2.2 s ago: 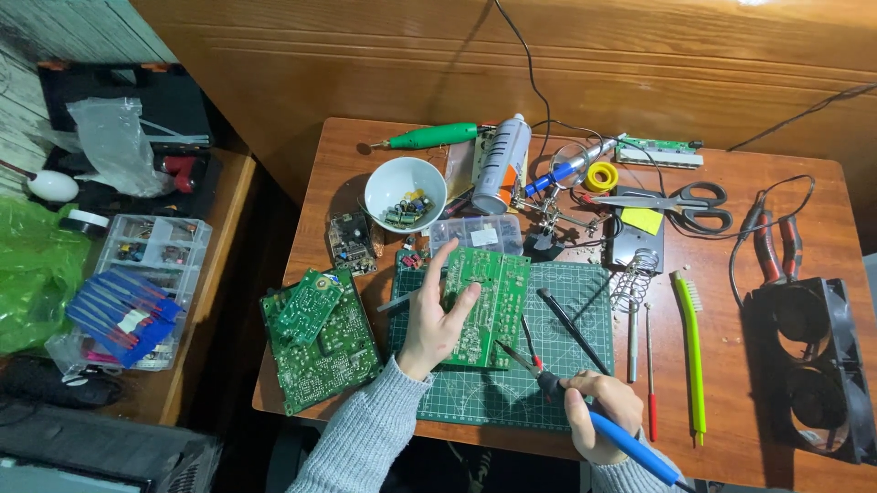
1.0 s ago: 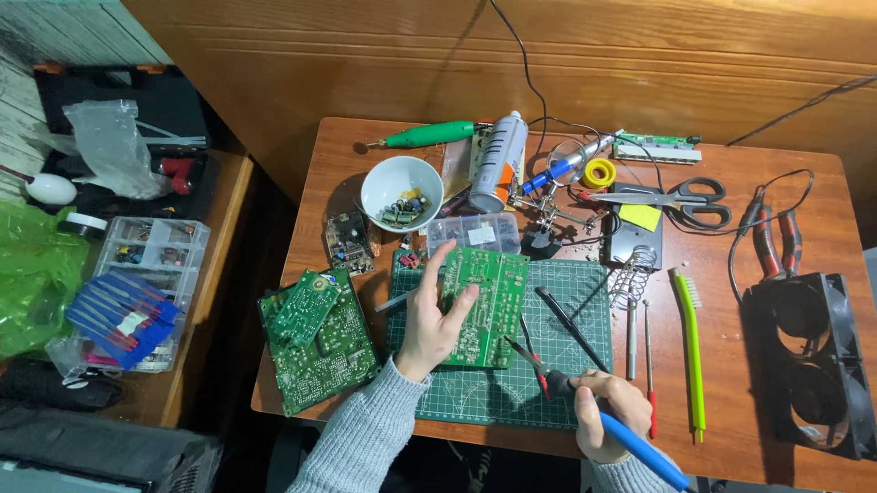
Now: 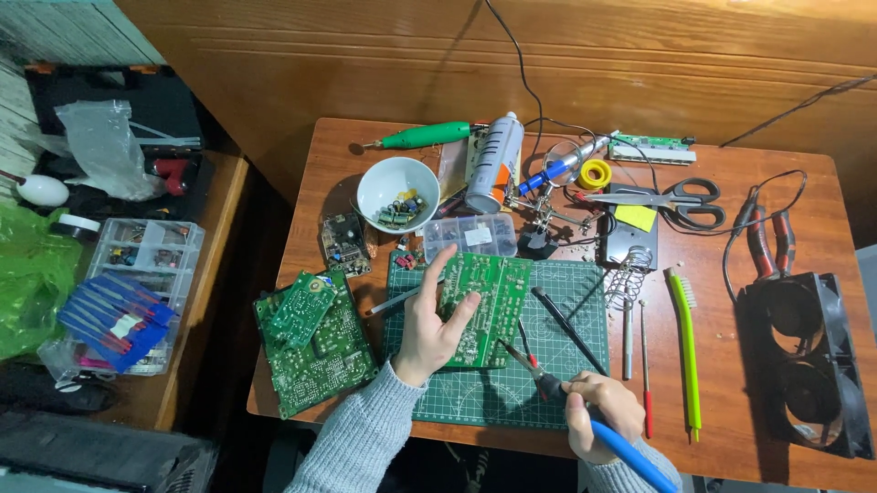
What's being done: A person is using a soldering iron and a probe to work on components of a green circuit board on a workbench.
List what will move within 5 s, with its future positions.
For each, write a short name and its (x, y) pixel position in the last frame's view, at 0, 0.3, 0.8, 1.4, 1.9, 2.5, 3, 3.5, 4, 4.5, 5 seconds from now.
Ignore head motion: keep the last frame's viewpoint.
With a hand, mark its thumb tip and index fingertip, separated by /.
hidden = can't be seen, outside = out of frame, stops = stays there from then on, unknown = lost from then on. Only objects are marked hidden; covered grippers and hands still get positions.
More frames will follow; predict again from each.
blue-handled soldering iron: (589, 422) (586, 425) (578, 426) (570, 424) (572, 425) stops
right hand: (575, 389)/(567, 397) (573, 395)/(564, 401) (563, 398)/(556, 401) stops

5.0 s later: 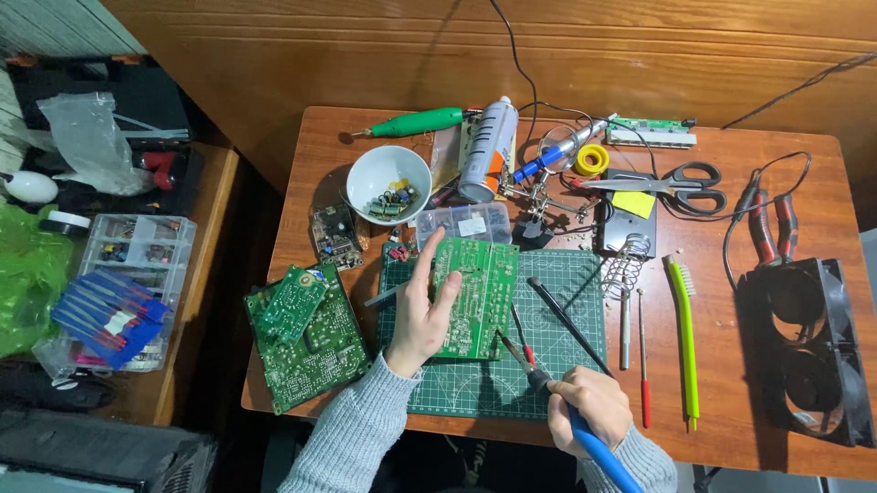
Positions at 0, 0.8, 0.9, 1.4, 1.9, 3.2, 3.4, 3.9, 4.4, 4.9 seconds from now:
right hand: (556, 388)/(548, 390) (555, 390)/(549, 391) (556, 392)/(549, 390) (558, 393)/(551, 394) (556, 391)/(550, 390) (573, 380)/(570, 391) (574, 380)/(569, 391) (573, 387)/(566, 397) stops

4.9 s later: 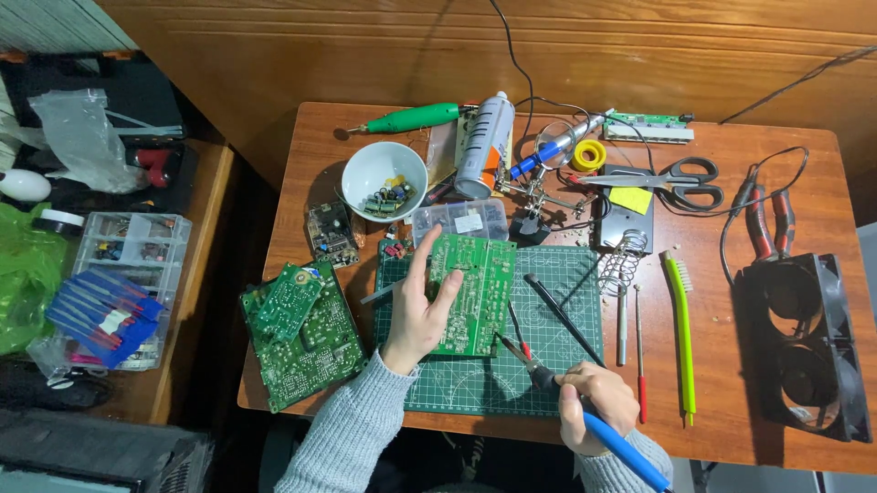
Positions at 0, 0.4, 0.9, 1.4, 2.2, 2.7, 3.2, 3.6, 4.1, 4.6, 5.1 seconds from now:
blue-handled soldering iron: (580, 412) (582, 415) (588, 414) (588, 412) (591, 412) (620, 421) (604, 416) (604, 405) (607, 407) (613, 373) (622, 311)
left hand: (456, 274)/(435, 226) (469, 281)/(448, 232) (465, 280)/(445, 231) (465, 280)/(443, 231) (465, 281)/(443, 231) (465, 281)/(440, 228) (471, 285)/(445, 229) (462, 279)/(430, 227) stops
right hand: (568, 384)/(561, 391) (570, 388)/(561, 391) (577, 389)/(569, 390) (575, 387)/(569, 385) (579, 386)/(572, 383) (614, 397)/(598, 399) (597, 392)/(578, 388) (594, 377)/(581, 383) (589, 396)/(595, 377) (588, 356)/(604, 343) (611, 311)/(621, 286)

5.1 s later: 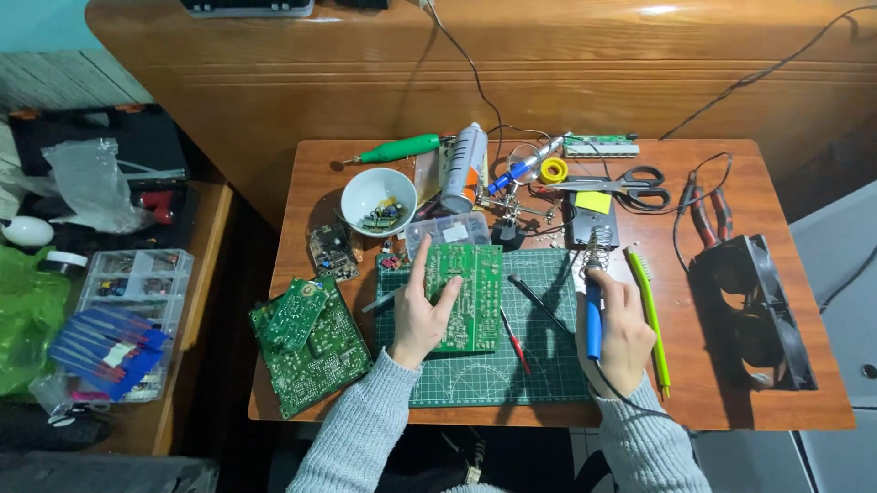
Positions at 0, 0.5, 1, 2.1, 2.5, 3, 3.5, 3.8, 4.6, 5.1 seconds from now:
thin metal probe with red handle: (513, 337) (513, 337) (524, 321) (516, 324) (516, 327) (527, 350) (503, 345) (497, 348) (477, 335) (497, 341)
left hand: (456, 278)/(430, 239) (454, 276)/(423, 234) (454, 279)/(424, 236) (441, 270)/(413, 235) (440, 273)/(414, 237) (443, 271)/(413, 235) (446, 276)/(424, 242) stops
right hand: (584, 295)/(589, 271) (532, 348)/(543, 336) (531, 332)/(539, 333) (522, 339)/(531, 343) (520, 328)/(532, 338) (536, 331)/(546, 336) (509, 348)/(496, 334) (494, 344)/(492, 337) (475, 337)/(472, 331) (514, 343)/(507, 341)

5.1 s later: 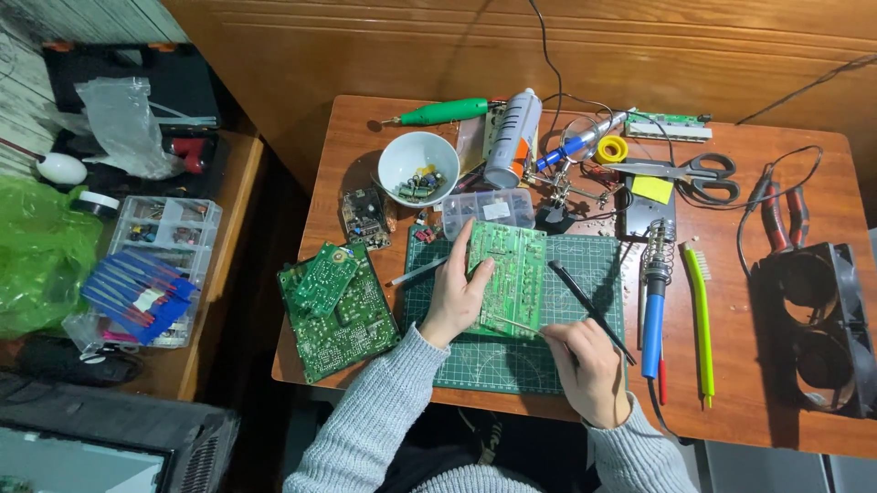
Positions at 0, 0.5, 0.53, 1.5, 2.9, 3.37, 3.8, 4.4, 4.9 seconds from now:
thin metal probe with red handle: (534, 331) (540, 335) (540, 336) (543, 330) (549, 334) (559, 332) (572, 329) (562, 331) (546, 319)
left hand: (491, 259)/(468, 217) (496, 262)/(469, 217) (496, 262)/(469, 218) (498, 263)/(471, 218) (500, 262)/(477, 220) (499, 266)/(476, 222) (501, 276)/(481, 224) (538, 353)/(520, 273) (522, 327)/(518, 258)
right hand: (552, 335)/(544, 332) (547, 339)/(549, 334) (547, 339)/(549, 335) (553, 337)/(555, 331) (562, 340)/(559, 329) (571, 340)/(571, 334) (582, 339)/(579, 325) (572, 345)/(571, 326) (563, 333)/(553, 311)

